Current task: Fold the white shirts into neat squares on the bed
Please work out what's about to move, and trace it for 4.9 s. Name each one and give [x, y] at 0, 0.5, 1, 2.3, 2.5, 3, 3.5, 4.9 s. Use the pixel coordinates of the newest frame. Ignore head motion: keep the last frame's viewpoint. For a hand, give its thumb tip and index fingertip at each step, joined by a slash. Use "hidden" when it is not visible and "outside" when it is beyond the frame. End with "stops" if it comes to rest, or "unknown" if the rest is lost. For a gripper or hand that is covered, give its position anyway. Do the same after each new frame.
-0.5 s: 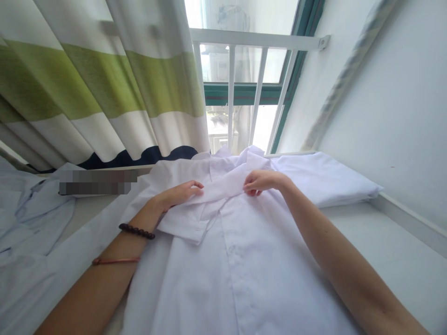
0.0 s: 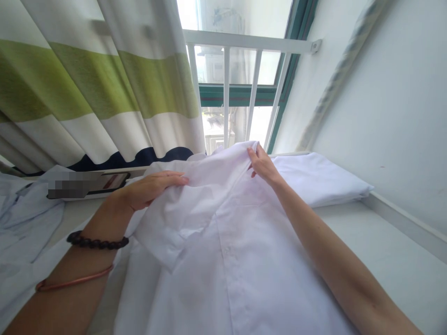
white long-sleeved button shirt: [223, 242] [224, 243] [223, 243] [220, 244] [221, 237] [215, 236] [216, 235] [217, 230]
left hand: [190, 185]/[192, 188] [199, 219]/[205, 213] [204, 214]/[208, 185] [216, 176]/[211, 179] [247, 162]/[240, 159] [227, 172]/[226, 172] [237, 153]/[232, 157] [240, 148]/[235, 144]
right hand: [246, 148]/[244, 154] [255, 179]/[254, 171] [268, 183]/[264, 174] [264, 185]/[257, 180] [267, 186]/[255, 179] [264, 187]/[258, 175] [260, 187]/[250, 189] [278, 181]/[271, 179]

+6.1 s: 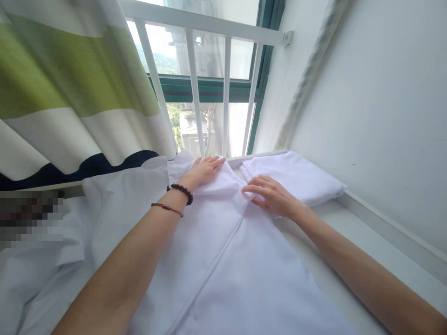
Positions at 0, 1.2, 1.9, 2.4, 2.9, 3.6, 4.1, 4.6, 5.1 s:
white long-sleeved button shirt: [187, 261] [176, 284] [174, 288] [159, 301] [148, 314] [162, 300] [160, 298] [159, 301] [157, 304]
left hand: [220, 166]/[225, 160] [156, 254]/[149, 245] outside/[129, 296] [115, 213]/[111, 210] [111, 213]/[101, 210] [106, 245]/[149, 230] [131, 232]/[136, 237] [144, 255]/[143, 256] [140, 231]/[131, 246]
right hand: [253, 195]/[247, 196] [218, 211]/[225, 211] [206, 189]/[209, 190] [135, 255]/[153, 241] [111, 250]/[121, 238] [165, 189]/[173, 189] [165, 202]/[172, 201] [161, 210]/[168, 206] [152, 219]/[163, 222]

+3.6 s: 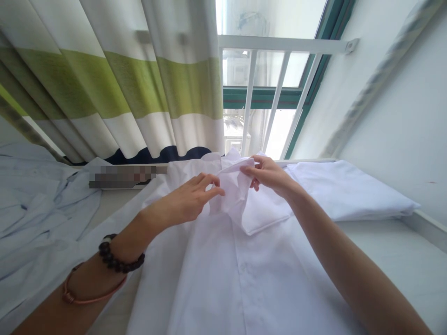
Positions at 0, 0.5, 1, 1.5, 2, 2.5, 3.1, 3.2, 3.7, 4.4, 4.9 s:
left hand: [198, 201]/[223, 199] [222, 193]/[221, 199] [231, 209]/[224, 212] [227, 194]/[217, 204] [228, 200]/[226, 205] [228, 198]/[227, 194] [225, 199]/[225, 200] [224, 198]/[225, 200] [225, 197]/[225, 195] [227, 198]/[229, 197] [225, 195]/[221, 188]
right hand: [240, 170]/[243, 172] [238, 179]/[240, 181] [238, 184]/[239, 183] [234, 188]/[240, 192] [230, 196]/[230, 195] [236, 194]/[233, 198] [233, 197]/[232, 203] [233, 197]/[232, 203] [234, 197]/[235, 201] [234, 202]/[231, 203] [232, 199]/[236, 201]

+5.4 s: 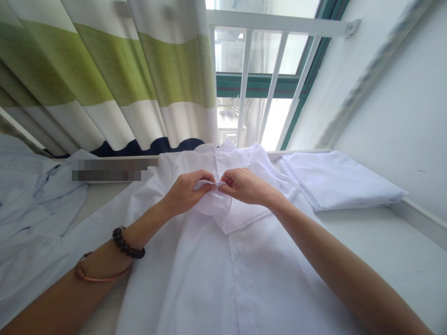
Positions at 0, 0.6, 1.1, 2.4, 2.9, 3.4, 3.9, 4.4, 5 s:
left hand: [215, 184]/[214, 183] [215, 186]/[213, 183] [216, 187]/[214, 186] [209, 187]/[216, 182] [209, 187]/[210, 189] [207, 185]/[213, 184] [208, 185]/[214, 182] [211, 185]/[213, 182] [181, 238]/[177, 242]
right hand: [223, 188]/[227, 192] [220, 189]/[222, 192] [220, 186]/[223, 193] [220, 183]/[219, 186] [219, 183]/[220, 185] [214, 185]/[214, 186] [214, 184]/[215, 187] [216, 180]/[216, 183] [211, 210]/[213, 215]

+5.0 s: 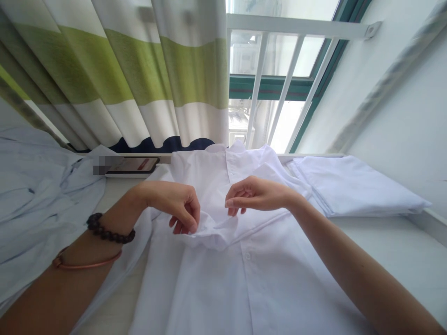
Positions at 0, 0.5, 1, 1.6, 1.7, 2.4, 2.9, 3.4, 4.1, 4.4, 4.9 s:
white long-sleeved button shirt: [241, 236] [242, 237] [241, 237] [241, 238] [240, 238] [237, 240] [235, 245] [234, 245] [235, 244] stops
left hand: [197, 233]/[193, 236] [214, 247]/[207, 242] [188, 232]/[194, 213] [149, 209]/[133, 201] [152, 214]/[145, 206] [165, 231]/[188, 212] [168, 218]/[172, 217] [153, 228]/[150, 222] [176, 250]/[170, 230] [177, 236]/[185, 225] [174, 245]/[177, 230]
right hand: [227, 207]/[227, 212] [235, 228]/[235, 217] [258, 194]/[254, 180] [232, 204]/[230, 186] [231, 204]/[230, 186] [203, 231]/[195, 230] [200, 232]/[200, 236] [193, 237]/[191, 239] [185, 277]/[190, 252] [186, 267]/[183, 265] [188, 267]/[192, 266]

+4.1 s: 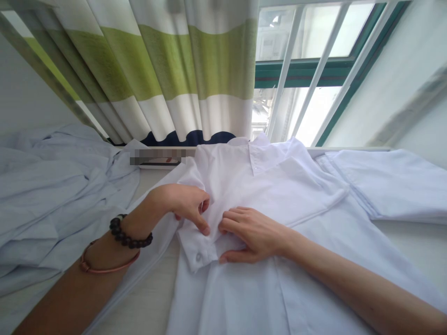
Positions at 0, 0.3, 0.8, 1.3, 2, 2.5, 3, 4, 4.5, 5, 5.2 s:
white long-sleeved button shirt: [267, 236] [268, 236] [268, 234] [268, 232] [269, 226] [269, 222] [272, 223] [273, 223] [268, 224] [262, 226] [265, 224]
left hand: [208, 236]/[200, 217] [210, 223]/[214, 214] [207, 231]/[207, 218] [217, 215]/[216, 194] [266, 230]/[266, 216] [272, 189]/[263, 183] [251, 204]/[255, 202] [230, 220]/[244, 200] [272, 176]/[268, 164] unknown
right hand: [220, 263]/[221, 239] [220, 253]/[215, 251] [222, 253]/[224, 253] [245, 202]/[246, 211] [320, 165]/[306, 159] [347, 196]/[317, 171] [339, 182]/[326, 168] [353, 181]/[331, 170] [309, 168]/[312, 156] [314, 173]/[313, 161] [320, 173]/[311, 170]

